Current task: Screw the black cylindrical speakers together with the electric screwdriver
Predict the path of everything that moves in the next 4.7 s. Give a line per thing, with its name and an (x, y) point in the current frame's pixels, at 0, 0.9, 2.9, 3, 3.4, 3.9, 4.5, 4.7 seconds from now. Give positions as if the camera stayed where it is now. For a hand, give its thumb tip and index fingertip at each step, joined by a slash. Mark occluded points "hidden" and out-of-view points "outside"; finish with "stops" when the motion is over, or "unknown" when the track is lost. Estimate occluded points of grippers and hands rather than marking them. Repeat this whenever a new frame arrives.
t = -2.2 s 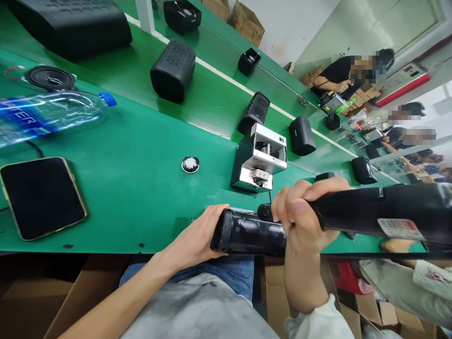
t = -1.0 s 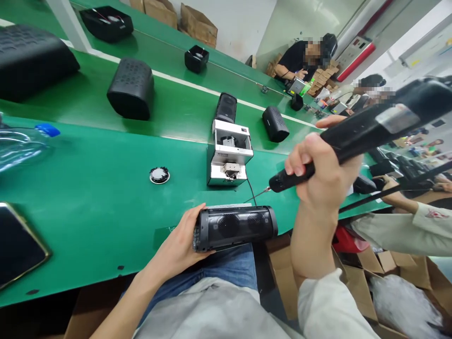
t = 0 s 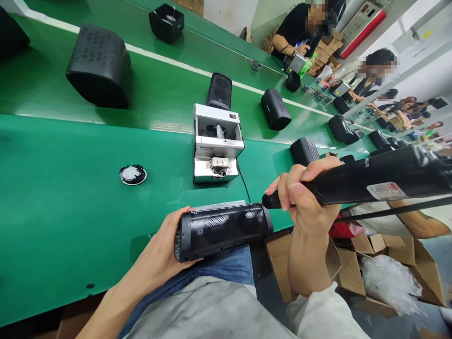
black electric screwdriver: (357, 182) (343, 86) (333, 176) (337, 177) hidden (321, 80) hidden hidden
right hand: (288, 182)/(307, 180) (273, 75)/(289, 89) (299, 169)/(303, 174) (302, 170)/(307, 172) (401, 92)/(414, 105) (256, 74)/(268, 96) unknown

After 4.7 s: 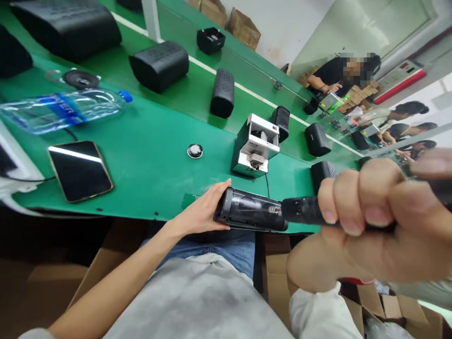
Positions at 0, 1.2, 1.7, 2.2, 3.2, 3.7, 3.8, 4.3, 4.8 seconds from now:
black electric screwdriver: (388, 202) (312, 211) (334, 165) (349, 134) (344, 109) (450, 207) outside (319, 230) (312, 243)
black cylindrical speaker: (251, 211) (241, 209) (244, 210) (248, 211) (250, 211) (251, 210) (250, 210) (239, 212) (243, 212)
right hand: (389, 163)/(421, 177) (261, 219)/(264, 214) unknown

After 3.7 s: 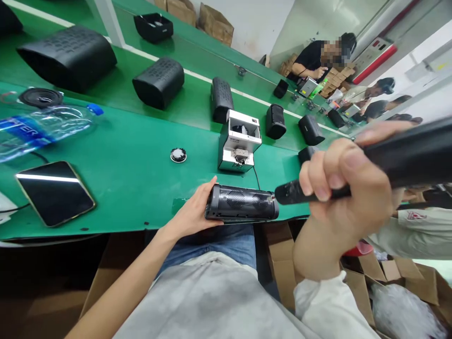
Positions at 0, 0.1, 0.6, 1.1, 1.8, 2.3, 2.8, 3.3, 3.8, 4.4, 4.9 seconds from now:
black electric screwdriver: (381, 168) (386, 193) (297, 210) (295, 224) (307, 99) (329, 110) (435, 218) (341, 215) (349, 190) (309, 97) (404, 183)
black cylindrical speaker: (242, 204) (241, 204) (232, 208) (236, 207) (241, 205) stops
right hand: (329, 148)/(365, 142) (325, 176)/(364, 171) (253, 208)/(263, 201) (242, 220)/(259, 210) (279, 94)/(286, 99) (296, 102)/(306, 108) (357, 200)/(382, 199) (295, 203)/(306, 210) (304, 193)/(322, 185) (275, 94)/(284, 102) (374, 172)/(408, 162)

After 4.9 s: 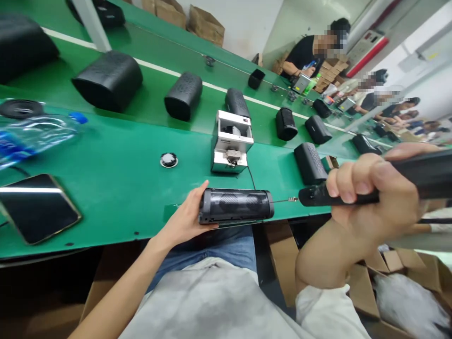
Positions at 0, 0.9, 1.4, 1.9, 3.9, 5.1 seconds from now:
black electric screwdriver: (395, 182) (345, 209) (343, 210) (400, 215) (307, 204) (296, 91)
black cylindrical speaker: (237, 206) hidden hidden (260, 196) (328, 130) hidden
black cylindrical speaker: (238, 104) (238, 104) (238, 104) (238, 104) (315, 114) (233, 210)
right hand: (363, 171)/(399, 158) (312, 199)/(324, 200) (309, 202)/(316, 202) (403, 214)/(396, 208) (309, 193)/(301, 195) (266, 91)/(274, 95)

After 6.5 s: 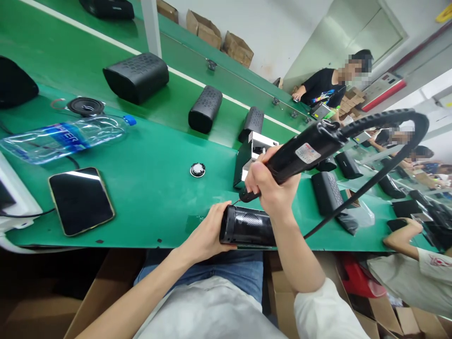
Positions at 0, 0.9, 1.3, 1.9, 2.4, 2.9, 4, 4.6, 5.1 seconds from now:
black electric screwdriver: (291, 159) (364, 140) (352, 139) (372, 156) (389, 144) (361, 140) (351, 158) (313, 176) (373, 165)
right hand: (250, 162)/(262, 164) (330, 127)/(333, 137) (319, 131)/(326, 138) (325, 148)/(342, 148) (374, 128)/(385, 130) (321, 130)/(331, 136) (306, 155)/(327, 148) (272, 177)/(288, 173) (344, 151)/(363, 151)

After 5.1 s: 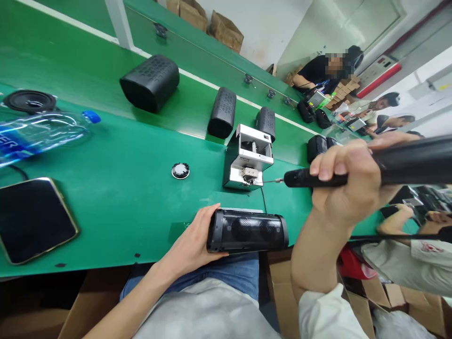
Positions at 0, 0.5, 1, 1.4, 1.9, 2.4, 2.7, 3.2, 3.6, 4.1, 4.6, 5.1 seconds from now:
black electric screwdriver: (381, 168) (371, 133) (348, 129) (394, 176) (362, 186) (344, 197) (380, 193) (351, 124) (379, 138) (381, 144) (438, 198) (376, 198)
right hand: (343, 149)/(368, 149) (327, 106)/(332, 125) (317, 114)/(315, 130) (363, 165)/(388, 156) (324, 181)/(342, 180) (313, 191)/(333, 189) (353, 189)/(375, 178) (309, 113)/(312, 125) (333, 117)/(330, 133) (335, 131)/(337, 140) (391, 178)/(416, 181) (329, 192)/(347, 194)

